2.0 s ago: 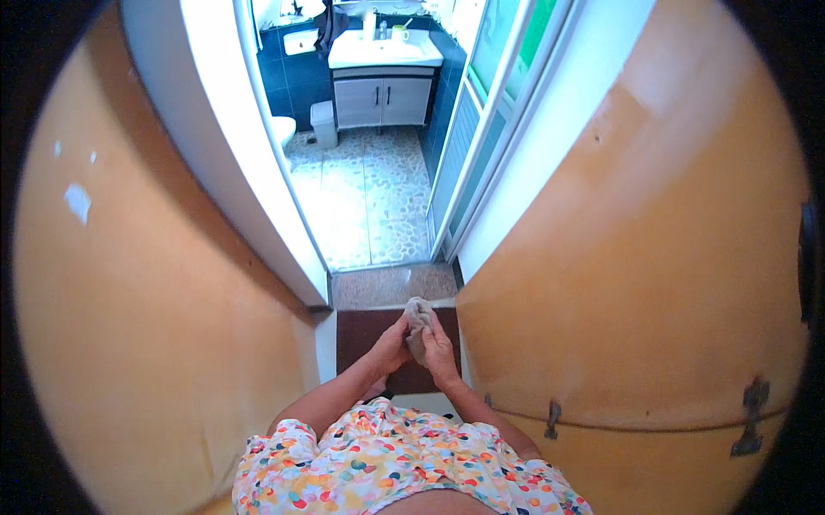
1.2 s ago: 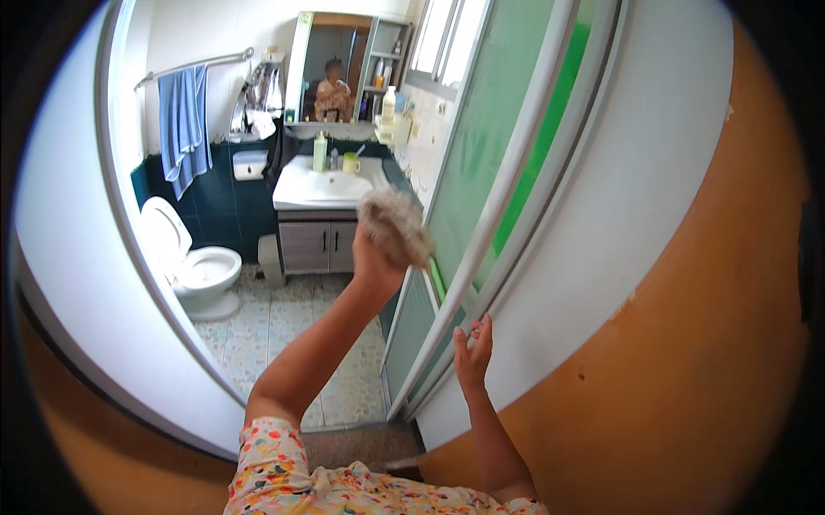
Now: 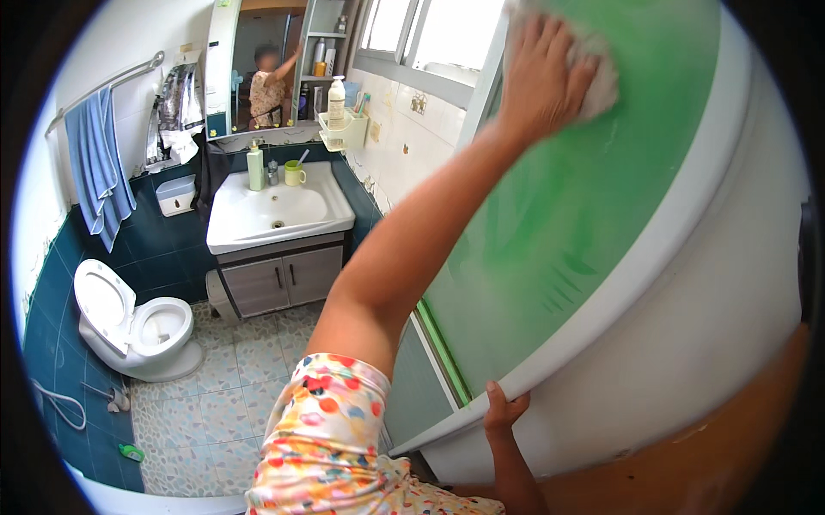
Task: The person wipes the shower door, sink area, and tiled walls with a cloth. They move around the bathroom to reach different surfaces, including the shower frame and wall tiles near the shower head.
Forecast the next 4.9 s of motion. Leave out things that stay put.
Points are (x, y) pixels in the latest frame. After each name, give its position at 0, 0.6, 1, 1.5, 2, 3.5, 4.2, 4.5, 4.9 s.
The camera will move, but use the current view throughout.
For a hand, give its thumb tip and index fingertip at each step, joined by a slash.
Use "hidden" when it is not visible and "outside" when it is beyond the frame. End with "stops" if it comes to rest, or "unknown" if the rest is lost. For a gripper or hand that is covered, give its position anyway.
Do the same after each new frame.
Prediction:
grey-beige cleaning cloth: (577, 71) (442, 285) (498, 165) (435, 304) (475, 399) (409, 342) (404, 370) (413, 360) (411, 375)
white-framed folding door with green frosted panels: (441, 350) (462, 366) (457, 358) (466, 370) (453, 339) (460, 349) (464, 335) stops
left hand: (578, 90)/(570, 62) (450, 303)/(451, 278) (496, 190)/(490, 160) (442, 315)/(441, 299) (473, 415)/(472, 394) (408, 355)/(408, 355) (407, 364)/(402, 358) (419, 362)/(413, 351) (412, 378)/(411, 366)
right hand: (500, 380)/(505, 378) (507, 389)/(515, 379) (509, 388)/(515, 377) (510, 385)/(514, 378) (518, 384)/(527, 371) (538, 397)/(551, 378) (498, 409)/(504, 389) (477, 472)/(482, 463) (432, 508)/(440, 497)

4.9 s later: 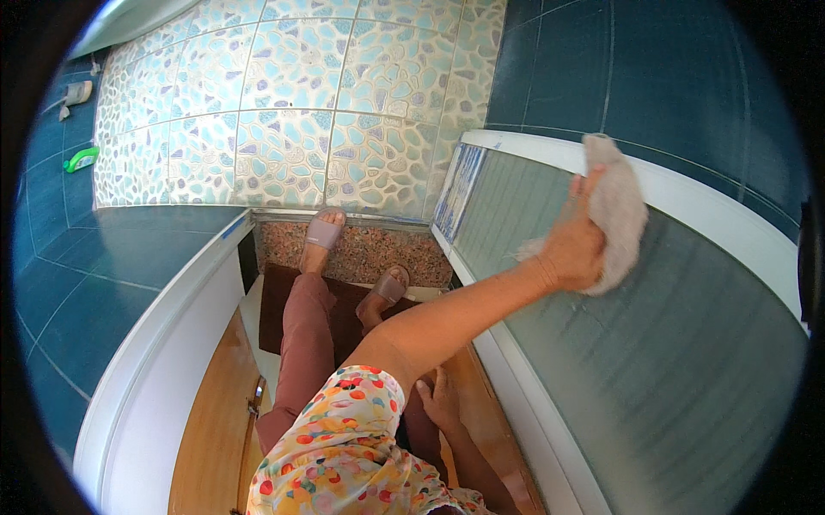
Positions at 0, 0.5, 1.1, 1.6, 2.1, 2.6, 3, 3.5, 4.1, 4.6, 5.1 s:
grey-beige cleaning cloth: (614, 215) (469, 172) (675, 403) (501, 200) (653, 399) (462, 234) (624, 459) (504, 324) (590, 421) (463, 248) (428, 223)
left hand: (617, 231)/(624, 194) (485, 176)/(485, 161) (645, 441)/(702, 373) (523, 201)/(521, 189) (625, 429)/(664, 368) (472, 241)/(466, 233) (601, 514)/(623, 486) (515, 338)/(520, 306) (574, 434)/(585, 397) (470, 254)/(463, 243) (429, 226)/(434, 231)
right hand: (418, 385)/(437, 366) (417, 368)/(440, 356) (412, 371)/(428, 362) (415, 371)/(428, 367) (410, 376)/(422, 371) (414, 374)/(426, 372) (406, 379)/(419, 371) (401, 377)/(408, 367) (413, 379)/(423, 371) (421, 376)/(429, 368) (436, 366)/(441, 359)

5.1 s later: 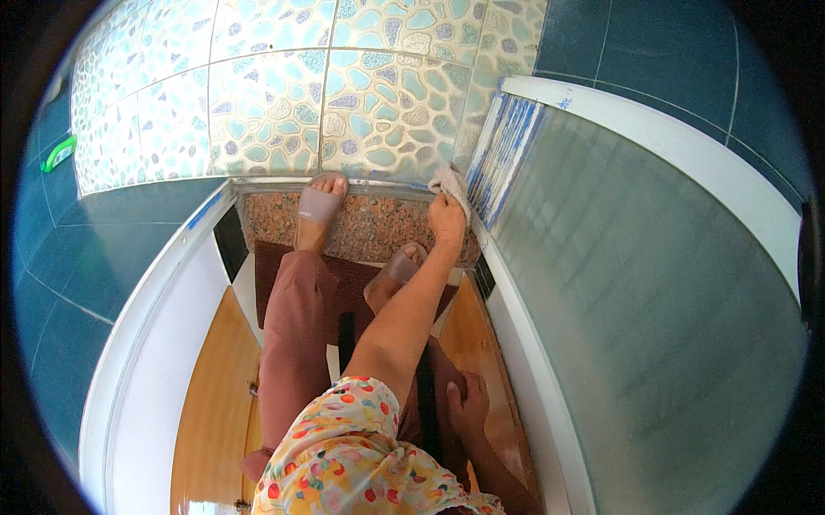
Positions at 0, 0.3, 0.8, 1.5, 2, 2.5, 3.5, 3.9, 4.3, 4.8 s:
grey-beige cleaning cloth: (451, 188) (464, 173) (533, 61) (504, 140) (477, 213) (598, 463) hidden hidden hidden hidden
white-framed folding door with green frosted panels: (670, 335) (670, 335) (670, 335) (670, 335) (670, 335) (670, 335) (670, 335) (670, 335) (670, 335) (599, 497)
left hand: (453, 193)/(458, 198) (475, 169)/(471, 176) (518, 67)/(521, 70) (512, 145)/(512, 155) (487, 228)/(481, 237) (592, 497)/(574, 493) unknown
right hand: (455, 383)/(462, 372) (463, 375)/(471, 364) (468, 370)/(480, 358) (449, 385)/(458, 374) (437, 391)/(447, 378) (421, 391)/(432, 381) (448, 353)/(458, 330) (517, 231)/(520, 208) unknown

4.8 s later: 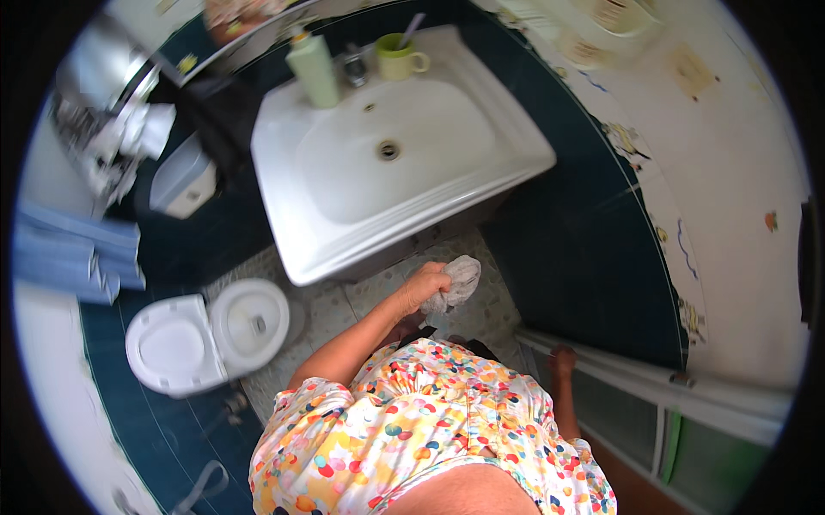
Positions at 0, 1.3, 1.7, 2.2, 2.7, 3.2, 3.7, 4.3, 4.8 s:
grey-beige cleaning cloth: (455, 282) (526, 354) (566, 371) (535, 275) (489, 70) outside (580, 129) (473, 41) (549, 135)
white-framed folding door with green frosted panels: (670, 440) (621, 325) stops
left hand: (444, 288)/(455, 284) (530, 341)/(533, 339) (562, 329)/(563, 322) (514, 230)/(544, 240) (467, 59)/(478, 50) outside (615, 145)/(621, 134) (498, 41)/(483, 37) (569, 136)/(561, 129)
right hand: (556, 344)/(553, 345) (539, 371)/(540, 354) (580, 364)/(582, 353) (613, 334)/(608, 323) (746, 236)/(777, 236) (736, 209)/(773, 209) (736, 211)/(773, 212) stops

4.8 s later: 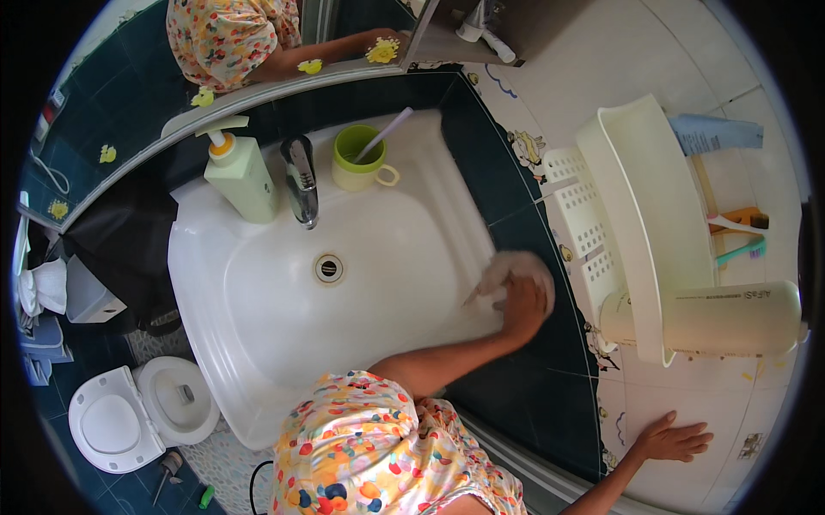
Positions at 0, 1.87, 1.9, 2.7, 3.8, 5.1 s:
grey-beige cleaning cloth: (517, 279) (597, 30) (593, 32) (606, 333) (482, 187) (490, 231)
left hand: (538, 286)/(531, 274) (623, 70)/(623, 60) (616, 77)/(619, 67) (618, 367)/(628, 357) (531, 164)/(522, 155) (523, 230)/(507, 220)

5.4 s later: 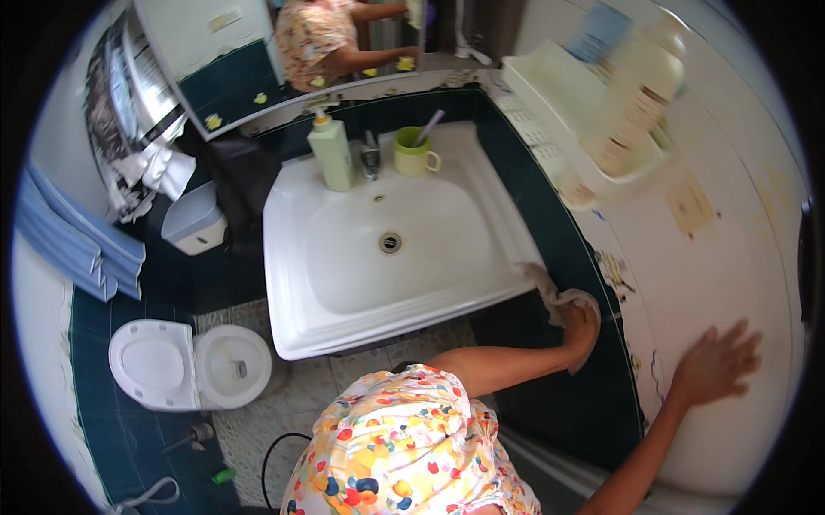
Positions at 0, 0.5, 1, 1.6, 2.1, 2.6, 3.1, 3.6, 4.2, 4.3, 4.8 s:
grey-beige cleaning cloth: (571, 315) (627, 398) (627, 426) (628, 412) (610, 457) outside outside outside outside outside hidden
white-framed folding door with green frosted panels: (554, 487) (554, 487) outside outside outside outside outside outside outside outside outside
left hand: (589, 304)/(578, 301) (646, 370)/(656, 382) (657, 384)/(664, 393) (660, 373)/(665, 377) (639, 428)/(641, 441) outside outside outside stops
right hand: (717, 328)/(747, 319) (637, 472)/(658, 464) outside outside unknown

